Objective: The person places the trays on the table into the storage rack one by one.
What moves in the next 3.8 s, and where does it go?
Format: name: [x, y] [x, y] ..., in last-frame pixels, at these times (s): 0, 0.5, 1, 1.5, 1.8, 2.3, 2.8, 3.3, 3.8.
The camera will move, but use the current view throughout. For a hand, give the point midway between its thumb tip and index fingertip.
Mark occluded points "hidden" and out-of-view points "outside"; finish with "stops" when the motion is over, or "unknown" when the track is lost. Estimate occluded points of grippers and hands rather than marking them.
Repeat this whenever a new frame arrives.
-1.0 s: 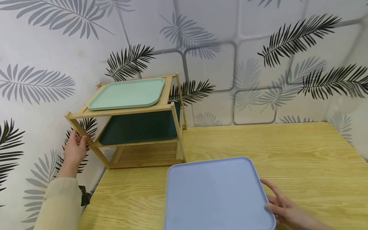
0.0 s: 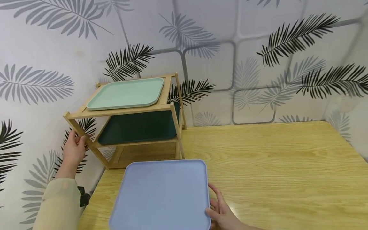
light blue tray: [162, 194] [143, 189] [143, 172] [142, 164] [141, 165] [142, 163] [146, 156] [146, 151] hidden
right hand: [205, 190] [185, 181] [180, 168] [178, 161] [175, 166] [172, 174] [174, 164] [172, 160] unknown

